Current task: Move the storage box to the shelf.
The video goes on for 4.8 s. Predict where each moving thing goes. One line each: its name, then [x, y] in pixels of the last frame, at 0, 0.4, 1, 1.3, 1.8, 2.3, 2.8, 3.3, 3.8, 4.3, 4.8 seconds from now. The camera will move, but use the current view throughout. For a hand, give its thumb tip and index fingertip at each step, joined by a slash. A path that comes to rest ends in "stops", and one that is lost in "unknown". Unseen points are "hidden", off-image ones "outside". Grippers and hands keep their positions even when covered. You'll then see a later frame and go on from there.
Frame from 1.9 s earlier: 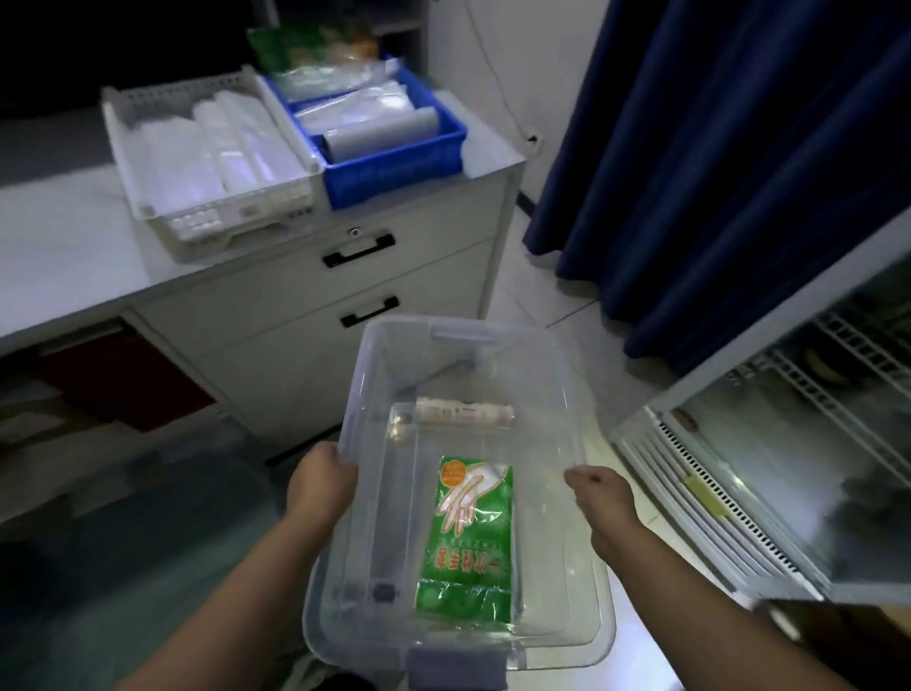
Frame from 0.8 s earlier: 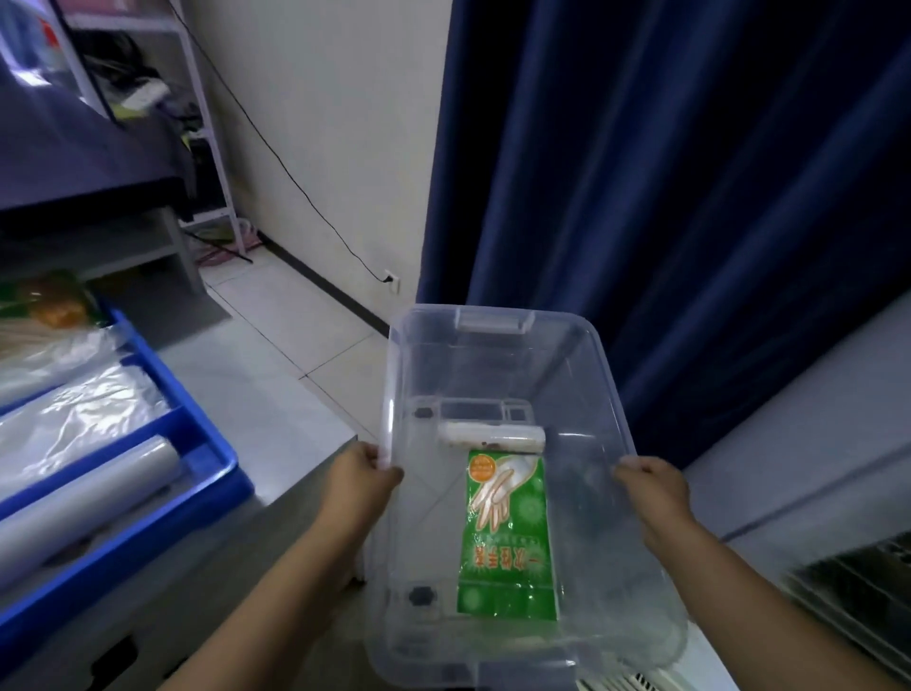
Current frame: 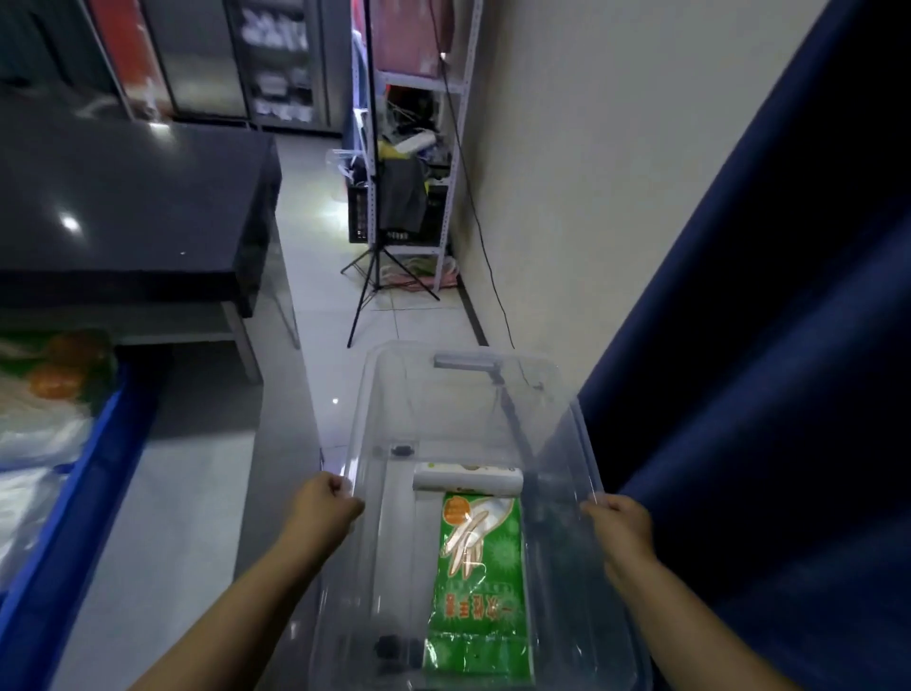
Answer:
clear plastic storage box: [474, 527] [441, 372] [410, 257] [390, 215] [328, 176] [254, 124] [225, 99] [204, 79] [245, 82] [272, 90] [292, 115]
left hand: [352, 509]/[351, 507] [351, 367]/[352, 365] [347, 259]/[347, 259] [333, 218]/[332, 218] [274, 182]/[275, 175] [204, 131]/[203, 125] [180, 101]/[176, 93] [163, 64]/[163, 67] [216, 64]/[216, 71] [254, 82]/[252, 74] [288, 105]/[291, 105]
right hand: [583, 512]/[582, 512] [522, 360]/[522, 358] [465, 250]/[464, 250] [438, 207]/[438, 207] [370, 171]/[370, 169] [296, 122]/[296, 114] [264, 99]/[263, 95] [244, 86]/[245, 85] [276, 93]/[279, 93] [294, 101]/[295, 102] [301, 124]/[304, 127]

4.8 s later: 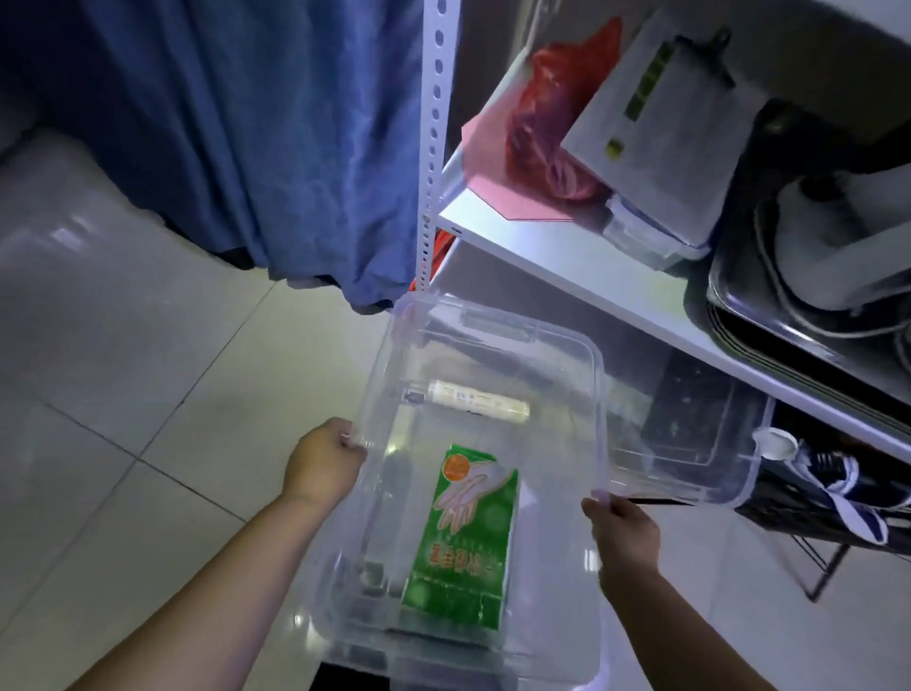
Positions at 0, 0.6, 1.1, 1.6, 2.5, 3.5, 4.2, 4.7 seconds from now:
clear plastic storage box: [470, 487] [510, 395] [518, 364] [516, 359] [487, 365] [496, 358] [475, 353] [480, 357]
clear plastic box lid: [662, 406] [662, 406] [662, 406] [659, 417] [626, 412] [603, 412] [575, 408] [495, 354]
left hand: [354, 448]/[361, 440] [424, 349]/[427, 336] [404, 381]/[407, 383] [409, 384]/[412, 389] [375, 392]/[378, 394] [387, 387]/[389, 361] [372, 388]/[377, 362] [369, 370]/[382, 374]
right hand: [583, 501]/[587, 493] [596, 415]/[601, 415] [605, 374]/[607, 375] [737, 481]/[728, 487] [615, 461]/[607, 472] [571, 458]/[572, 458] [504, 416]/[552, 397] [393, 351]/[430, 325]

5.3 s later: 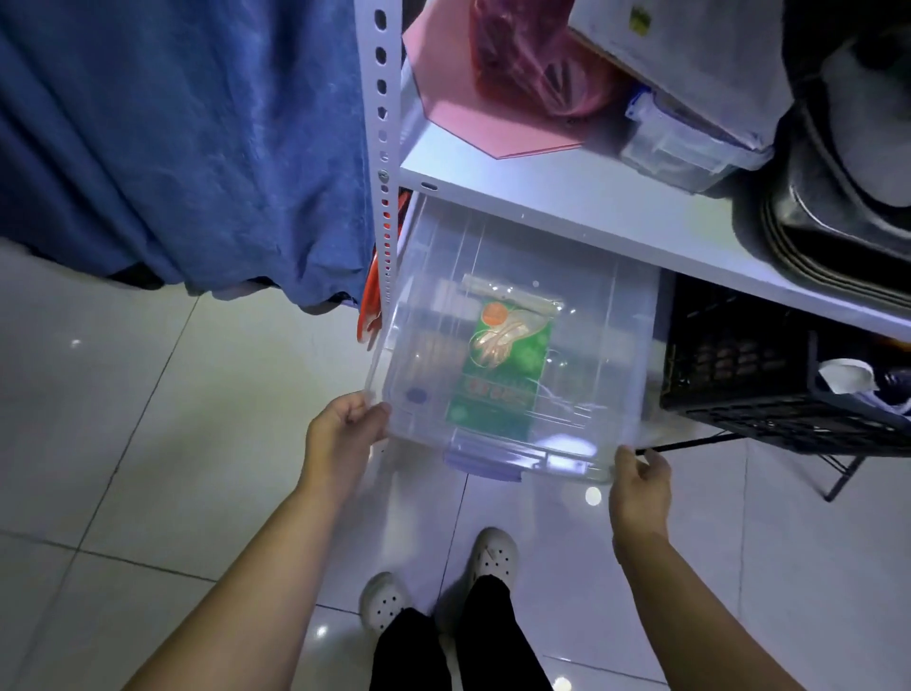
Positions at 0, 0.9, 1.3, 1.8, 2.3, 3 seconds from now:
clear plastic storage box: [512, 342] [546, 296] [547, 297] [548, 296] [548, 291] [552, 267]
clear plastic box lid: [520, 339] [546, 296] [547, 295] [548, 294] [548, 288] [553, 261]
left hand: [383, 409]/[381, 411] [504, 348]/[510, 362] [507, 387]/[492, 383] [497, 368]/[500, 332] [469, 355]/[482, 324] [469, 308]/[489, 269]
right hand: [621, 449]/[631, 453] [631, 368]/[635, 374] [618, 372]/[644, 343] [549, 380]/[568, 356] [597, 382]/[607, 352] [611, 336]/[615, 298]

